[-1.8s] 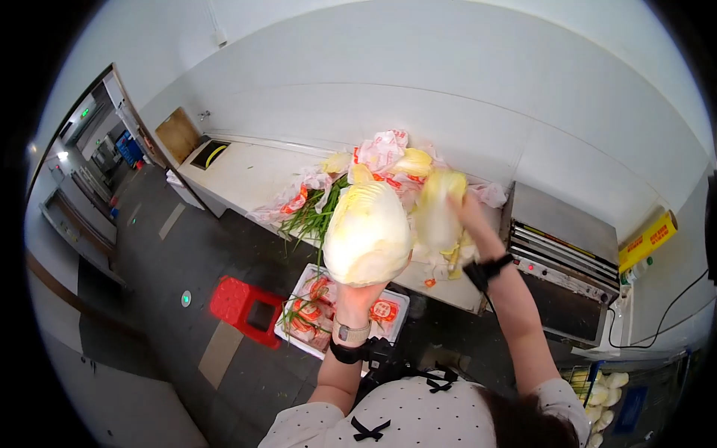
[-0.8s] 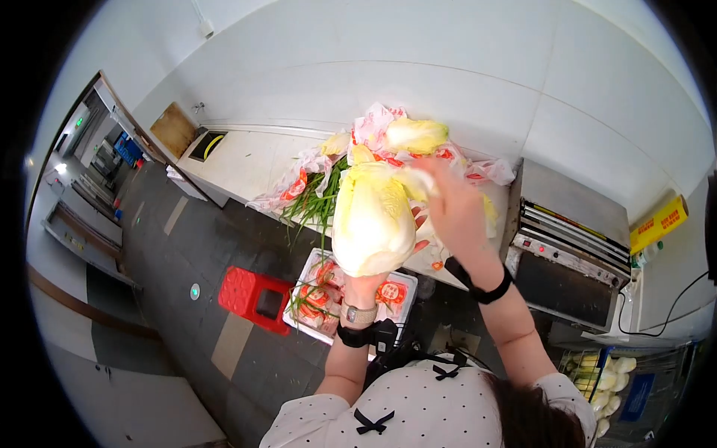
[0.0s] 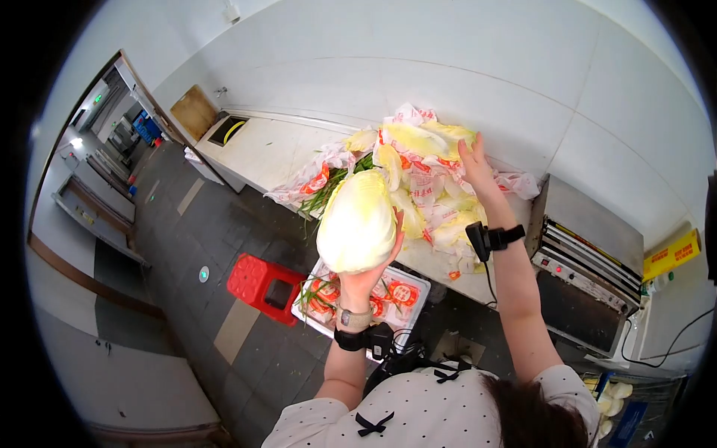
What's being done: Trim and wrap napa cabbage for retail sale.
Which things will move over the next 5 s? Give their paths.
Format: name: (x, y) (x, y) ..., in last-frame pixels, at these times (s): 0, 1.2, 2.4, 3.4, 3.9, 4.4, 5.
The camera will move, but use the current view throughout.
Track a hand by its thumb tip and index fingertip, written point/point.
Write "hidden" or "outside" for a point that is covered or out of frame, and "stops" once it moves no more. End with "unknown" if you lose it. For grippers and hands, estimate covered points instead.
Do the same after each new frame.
napa cabbage head: (357, 224) (445, 227) (424, 232) (453, 249) (431, 241) (435, 247) (453, 255)
loose cabbage leaf: (412, 138) (430, 140) stops
left hand: (340, 225)/(372, 204) (425, 263)/(428, 222) (438, 270)/(412, 224) (397, 252)/(430, 221) (425, 294)/(416, 234) (438, 309)/(416, 238) (431, 286)/(439, 251)
right hand: (458, 144)/(471, 137) (464, 300)/(512, 230) (480, 283)/(488, 248) (482, 308)/(515, 255) (488, 299)/(493, 265) (493, 299)/(506, 262) (493, 299)/(472, 286)

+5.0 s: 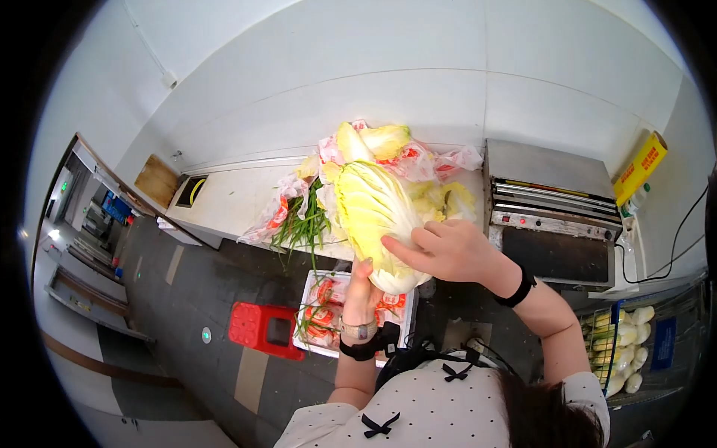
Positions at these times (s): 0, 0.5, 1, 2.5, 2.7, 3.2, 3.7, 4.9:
napa cabbage head: (379, 226) (383, 232) (333, 224) (380, 236) (386, 250) (338, 249) (341, 211) (314, 244)
loose cabbage leaf: (394, 218) (447, 74) (355, 147) stops
loose cabbage leaf: hidden hidden hidden (381, 207) (395, 203) (344, 78) (349, 130) (349, 130)
left hand: (370, 259)/(378, 232) (355, 265)/(380, 242) (319, 250)/(332, 229) (385, 266)/(356, 231) (372, 280)/(372, 247) (314, 263)/(338, 239) (312, 219)/(340, 199) (280, 254)/(310, 229)
right hand: (423, 251)/(394, 243) (458, 85)/(457, 75) (349, 194)/(349, 172) (416, 217)/(414, 194) (427, 183)/(416, 157) (392, 110)/(382, 90) (358, 200)/(345, 189) (367, 235)/(361, 217)

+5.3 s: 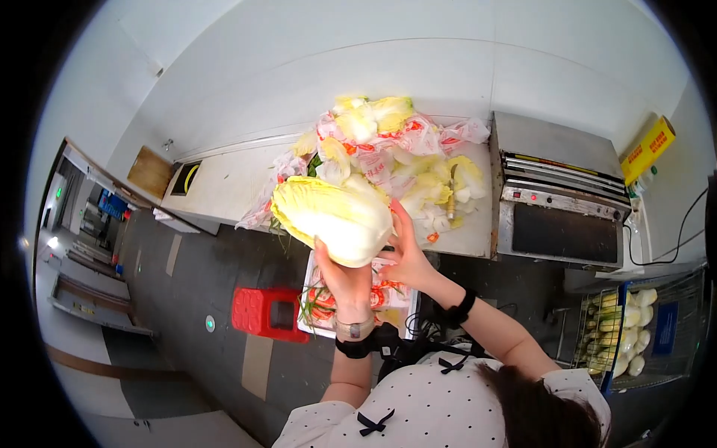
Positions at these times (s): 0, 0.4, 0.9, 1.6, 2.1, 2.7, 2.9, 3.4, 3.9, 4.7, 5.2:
napa cabbage head: (334, 218) (374, 187) (403, 205) (381, 274) (360, 305) (358, 287) (363, 291) (367, 290) (399, 214) stops
curved knife with wooden handle: (453, 193) (453, 193) (453, 193) (453, 193) (448, 188) (409, 213) (382, 290) (384, 287) (440, 225) (425, 214) (424, 210)
left hand: (315, 239)/(328, 214) (293, 256)/(327, 198) (295, 201)/(354, 200) (370, 241)/(421, 257) (316, 295)/(362, 281) (336, 314)/(350, 259) (352, 319)/(348, 264) (362, 313)/(349, 263) (399, 230)/(390, 194) (400, 225)/(399, 197) (399, 227)/(398, 198)
right hand: (374, 272)/(394, 202) (428, 233)/(404, 188) (486, 238)/(433, 203) (430, 209)/(427, 188) (447, 210)/(457, 193) (433, 244)/(434, 240) (421, 309)/(423, 294) (417, 302)/(425, 300) (447, 250)/(446, 249) (430, 241)/(437, 234) (430, 236)/(437, 231)

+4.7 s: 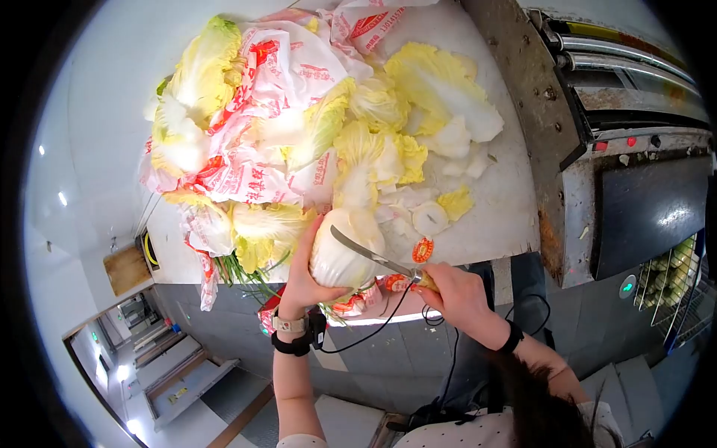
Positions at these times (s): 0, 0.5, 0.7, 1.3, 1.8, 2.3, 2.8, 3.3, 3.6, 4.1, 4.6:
napa cabbage head: (346, 250) (348, 251) (346, 250) (341, 251) (342, 254) (351, 261) (355, 267) (351, 270) (351, 271) (355, 266) (336, 252)
curved knife with wooden handle: (383, 261) (379, 250) (373, 246) (381, 254) (373, 249) (386, 226) (384, 258) (384, 238) (383, 245) (380, 245) (398, 234)
left hand: (350, 289)/(321, 217) (350, 287)/(322, 218) (348, 285)/(320, 217) (341, 284)/(316, 215) (342, 288)/(319, 219) (350, 295)/(322, 231) (355, 297)/(323, 238) (356, 299)/(320, 242) (356, 301)/(317, 244) (360, 294)/(326, 238) (341, 286)/(303, 230)
right hand: (419, 290)/(427, 270) (415, 281)/(424, 263) (409, 274)/(419, 256) (414, 288)/(424, 268) (407, 279)/(418, 260) (408, 261)/(420, 242) (414, 289)/(424, 267) (413, 269)/(422, 247) (413, 279)/(423, 257) (415, 274)/(424, 252) (431, 275)/(441, 248)

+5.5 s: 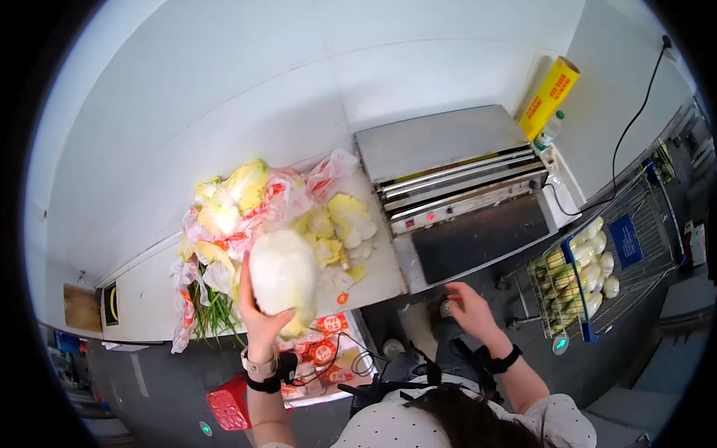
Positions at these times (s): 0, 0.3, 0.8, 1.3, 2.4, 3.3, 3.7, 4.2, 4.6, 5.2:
napa cabbage head: (283, 279) (412, 199) (465, 130) (460, 135) (451, 136) stops
clear plastic wrap sheet: hidden hidden hidden hidden (465, 177) (482, 168) (467, 174) (463, 174) (465, 173) (474, 169)
left hand: (294, 306)/(249, 255) (431, 220)/(423, 158) (485, 137)/(485, 97) (476, 141)/(477, 103) (417, 183)/(407, 190) (413, 196)/(413, 207) (412, 191)/(415, 203) (412, 188)/(416, 201) (417, 182)/(418, 196) (430, 183)/(431, 200)
right hand: (454, 302)/(451, 286) (517, 253)/(515, 243) (542, 218)/(537, 211) (540, 199)/(536, 194) (506, 163)/(510, 165) (547, 154)/(547, 167) (508, 157)/(515, 162) (504, 159)/(507, 162) (501, 155)/(503, 161) (519, 162)/(520, 169)

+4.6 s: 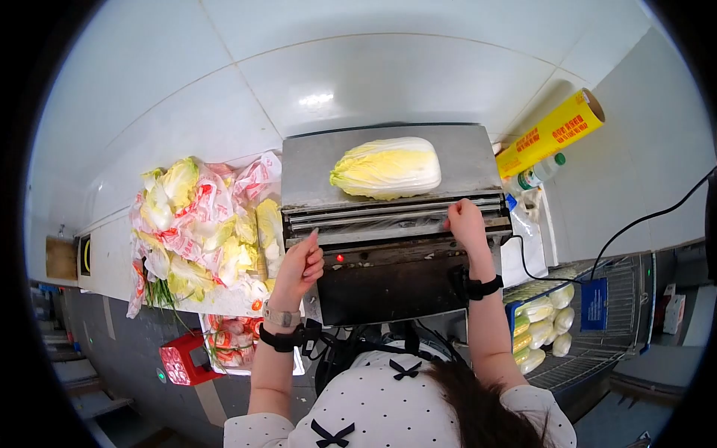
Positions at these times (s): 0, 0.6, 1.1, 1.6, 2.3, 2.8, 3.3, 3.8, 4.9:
napa cabbage head: (387, 168) (387, 168) (387, 168) (387, 168) (389, 166) (392, 169) (393, 170) (387, 199) (399, 329)
clear plastic wrap sheet: (384, 226) (384, 235) (396, 260) (407, 196) (389, 154) (393, 167) (393, 169) (388, 199) (401, 335)
left hand: (313, 233)/(308, 252) (305, 256)/(300, 277) (290, 302)/(290, 324) (216, 196)/(242, 225) (363, 161)/(367, 135) (365, 191)/(371, 139) (369, 186)/(373, 142) (368, 181)/(366, 184) (390, 320)/(387, 325)
right hand: (450, 205)/(452, 210) (466, 226)/(463, 235) (497, 248)/(493, 260) (533, 163)/(518, 164) (425, 115)/(422, 118) (425, 177)/(410, 134) (428, 192)/(417, 133) (432, 177)/(424, 173) (445, 318)/(422, 325)

